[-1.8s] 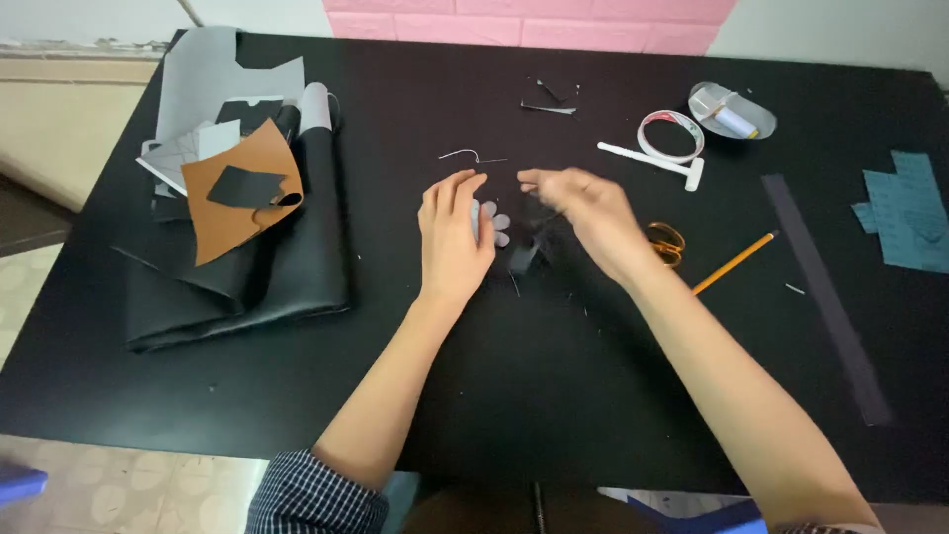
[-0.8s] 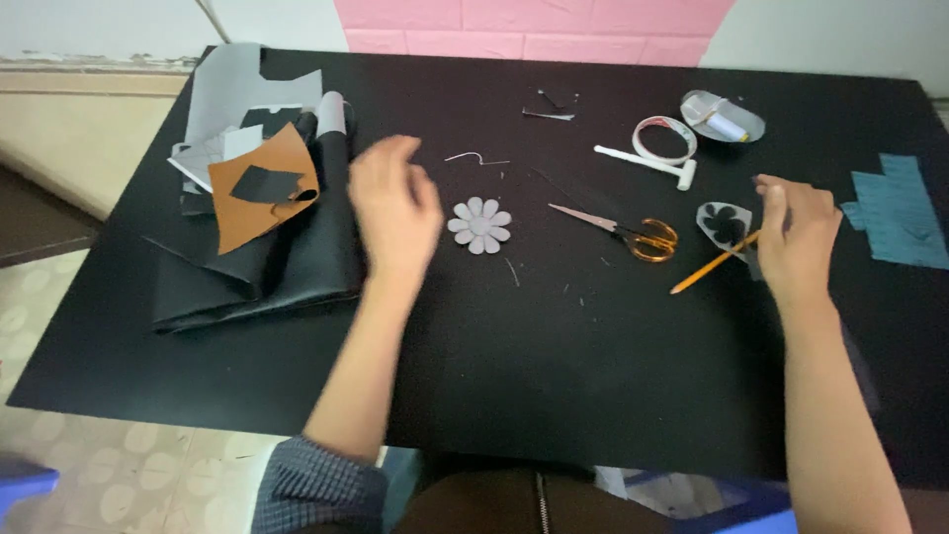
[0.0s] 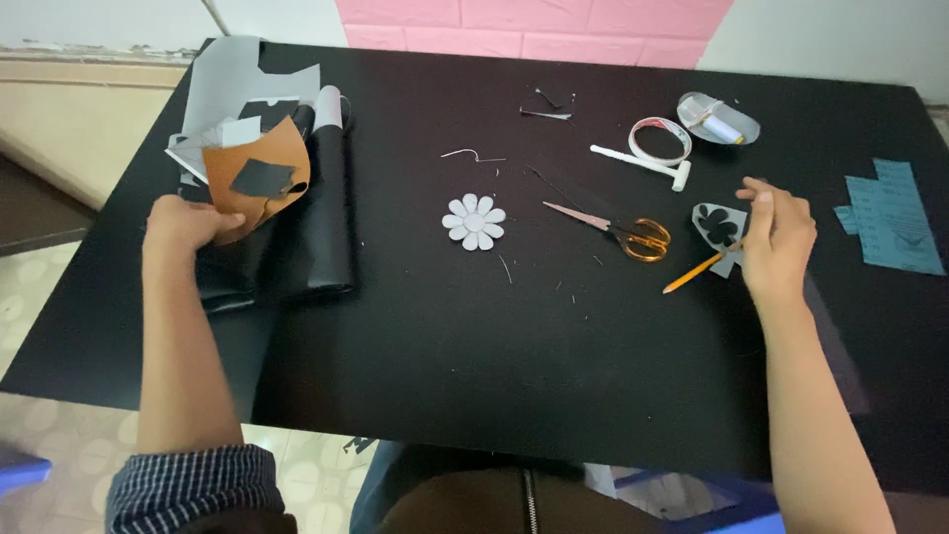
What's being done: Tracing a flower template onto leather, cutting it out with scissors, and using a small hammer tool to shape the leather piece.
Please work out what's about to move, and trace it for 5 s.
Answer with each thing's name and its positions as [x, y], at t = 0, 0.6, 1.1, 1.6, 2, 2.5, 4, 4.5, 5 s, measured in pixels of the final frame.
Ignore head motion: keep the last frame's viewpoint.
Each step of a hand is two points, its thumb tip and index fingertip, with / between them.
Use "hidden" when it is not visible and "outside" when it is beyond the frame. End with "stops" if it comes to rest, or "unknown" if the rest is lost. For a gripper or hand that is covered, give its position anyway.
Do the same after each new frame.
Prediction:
brown leather piece with pale back: [255, 181] [217, 126] [313, 192] [417, 204] [469, 179] [513, 139] [506, 198] [513, 208] [519, 216]
grey flower cutout: [473, 221] [473, 221] [473, 221] [493, 227] [624, 153] [413, 480] [588, 199] [575, 215] [601, 192]
left hand: [239, 219]/[215, 217] [113, 107]/[123, 87] [327, 176]/[324, 146] [402, 216]/[409, 196] [452, 198]/[460, 180] [493, 140]/[499, 134] [497, 201]/[501, 198] [519, 223]/[516, 223] [512, 229]/[510, 213]
right hand: [769, 195]/[745, 182] [690, 210]/[676, 200] [474, 228]/[493, 188] [495, 225]/[496, 207] [631, 155]/[646, 137] [402, 452]/[400, 451] [609, 188]/[609, 197] [589, 205]/[592, 211] [629, 187]/[623, 186]

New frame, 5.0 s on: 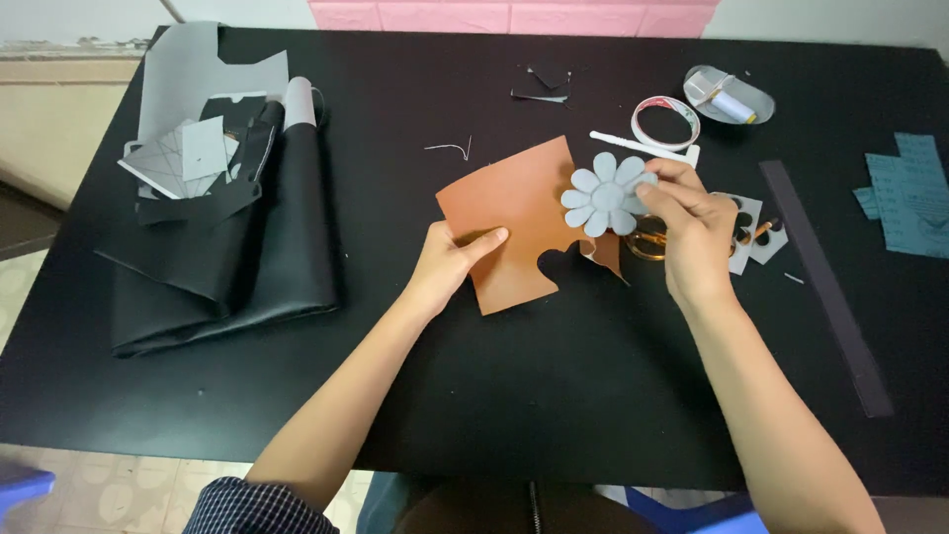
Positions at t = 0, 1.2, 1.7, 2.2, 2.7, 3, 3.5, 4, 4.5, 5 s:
brown leather piece with pale back: [516, 220] [503, 236] [494, 223] [502, 233] [491, 225] [480, 224] stops
grey flower cutout: [608, 194] [555, 244] [585, 212] [611, 212] stops
orange pencil: [733, 249] [733, 249] [733, 249] [733, 249] [733, 249] [719, 262] [715, 262] [713, 271] [691, 266] [712, 259]
grey scrap with flower-shaped hole: [744, 230] [744, 230] [744, 230] [744, 230] [744, 230] [744, 230] [721, 242] [708, 247] [687, 246] [713, 231]
left hand: [509, 235]/[506, 215] [528, 256]/[515, 220] [505, 237]/[492, 211] [503, 243]/[492, 218] [479, 219]/[474, 218] [455, 211]/[445, 177] [444, 208]/[408, 161] [457, 213]/[443, 174] [457, 214]/[452, 180] [462, 236]/[476, 233]
right hand: [639, 187]/[632, 186] [562, 240]/[576, 201] [604, 216]/[598, 219] [637, 214]/[629, 207] [762, 230]/[736, 210] [750, 262]/[735, 239] [733, 262]/[710, 253] [689, 287]/[684, 283] [667, 273]/[664, 272] [689, 220]/[688, 207]

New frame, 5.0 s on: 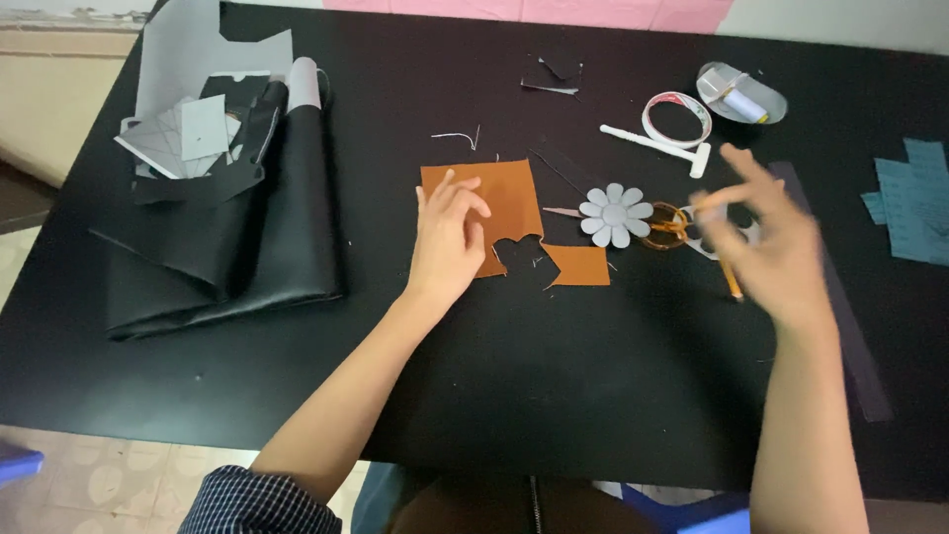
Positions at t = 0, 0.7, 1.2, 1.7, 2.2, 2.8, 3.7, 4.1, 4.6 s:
brown leather piece with pale back: [486, 215] [504, 213] [508, 290] [507, 252] stops
orange pencil: [725, 258] [873, 228] [876, 237] [746, 263] [635, 239] [655, 239] [647, 241] stops
left hand: [469, 226]/[483, 223] [482, 228]/[477, 230] [500, 270]/[474, 265] [547, 277]/[547, 242] [540, 268]/[548, 236] [545, 265]/[556, 217] stops
right hand: [703, 218]/[702, 204] [888, 189]/[857, 159] [897, 208]/[813, 157] [708, 209]/[656, 219] [561, 218]/[561, 241] [575, 233]/[595, 272] [580, 227]/[591, 271] stops

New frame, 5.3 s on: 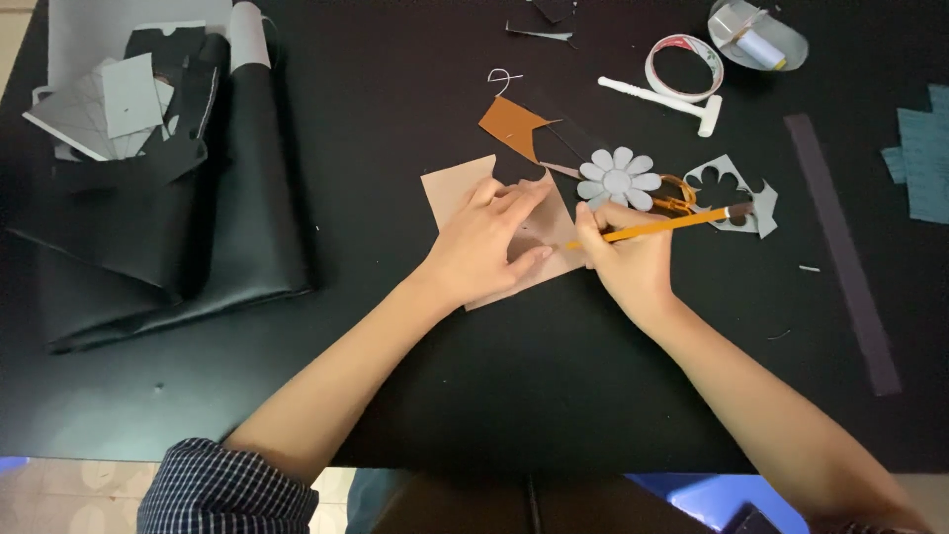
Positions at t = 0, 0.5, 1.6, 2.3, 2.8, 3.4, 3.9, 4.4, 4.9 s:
left hand: [545, 255]/[550, 192] [547, 254]/[549, 194] [545, 258]/[552, 219] [549, 266]/[550, 224] [546, 266]/[555, 218] [549, 262]/[557, 215] [550, 266]/[554, 217] [549, 264]/[562, 221] [558, 271]/[570, 221]
right hand: [583, 202]/[594, 255] [583, 212]/[599, 258] [582, 203]/[600, 252] [571, 205]/[593, 249] [587, 201]/[600, 253] [598, 203]/[608, 253] [597, 198]/[608, 253] [609, 201]/[613, 256] [598, 208]/[614, 259]

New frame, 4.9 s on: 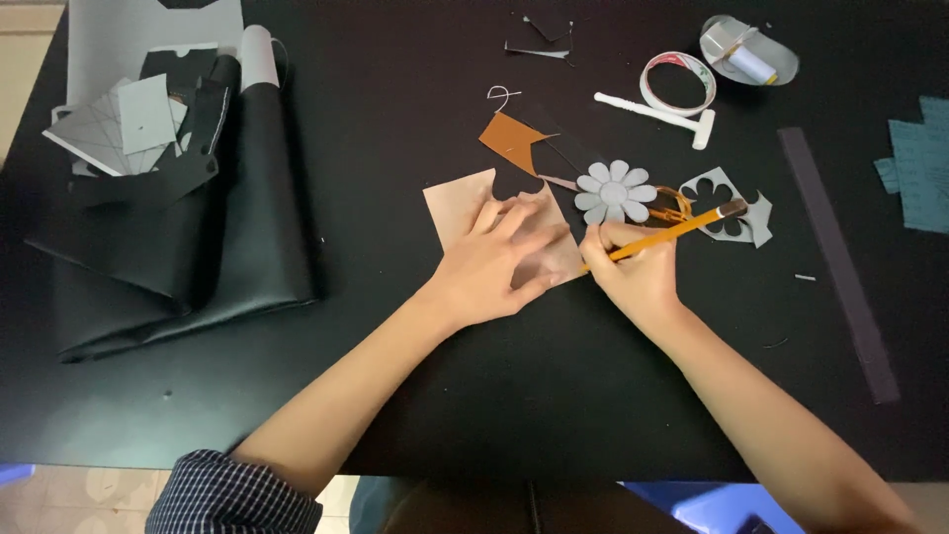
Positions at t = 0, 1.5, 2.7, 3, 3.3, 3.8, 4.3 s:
right hand: [595, 219]/[612, 268] [596, 208]/[613, 263] [580, 209]/[601, 259] [574, 221]/[596, 267] [579, 222]/[601, 269] [580, 214]/[600, 262] [588, 221]/[609, 270]

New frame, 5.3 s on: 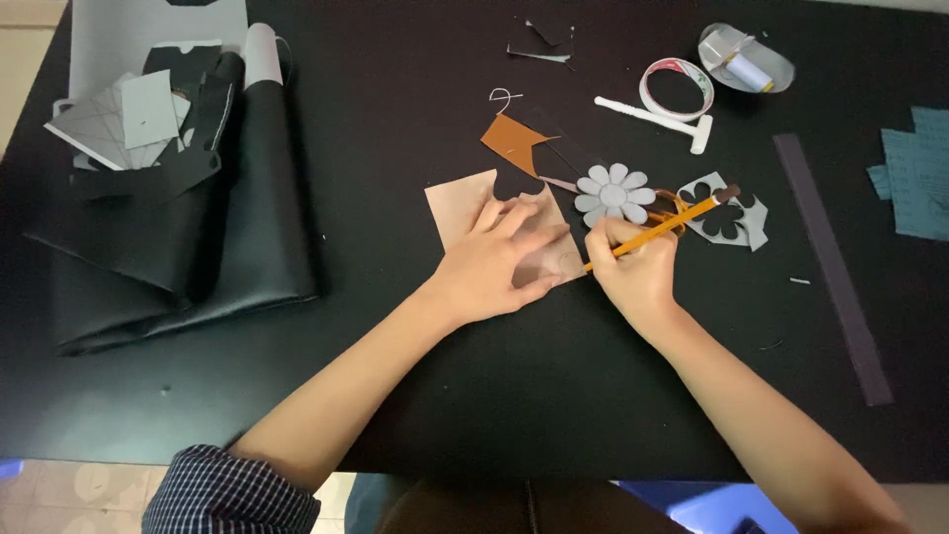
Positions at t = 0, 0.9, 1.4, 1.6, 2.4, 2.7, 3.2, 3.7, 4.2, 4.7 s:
brown leather piece with pale back: [506, 242] [506, 242] [506, 242] [506, 242] [506, 242] [506, 242] [506, 242] [506, 242] [506, 242] [498, 209]
orange pencil: [660, 230] [661, 230] [660, 233] [653, 243] [654, 241] [655, 242] [650, 241] [654, 237] [696, 160] [687, 171]
left hand: [560, 285]/[567, 233] [557, 287]/[566, 234] [558, 285]/[564, 233] [559, 286]/[566, 232] [561, 285]/[568, 230] [557, 285]/[567, 229] [560, 284]/[567, 229] [561, 285]/[568, 230] [557, 281]/[565, 225] [471, 193]/[476, 174]
right hand: [603, 215]/[618, 265] [607, 207]/[618, 261] [599, 210]/[614, 260] [571, 220]/[593, 261] [572, 220]/[595, 264] [580, 220]/[599, 268] [578, 222]/[601, 270] [593, 223]/[613, 272] [676, 182]/[659, 219] [683, 193]/[694, 192]

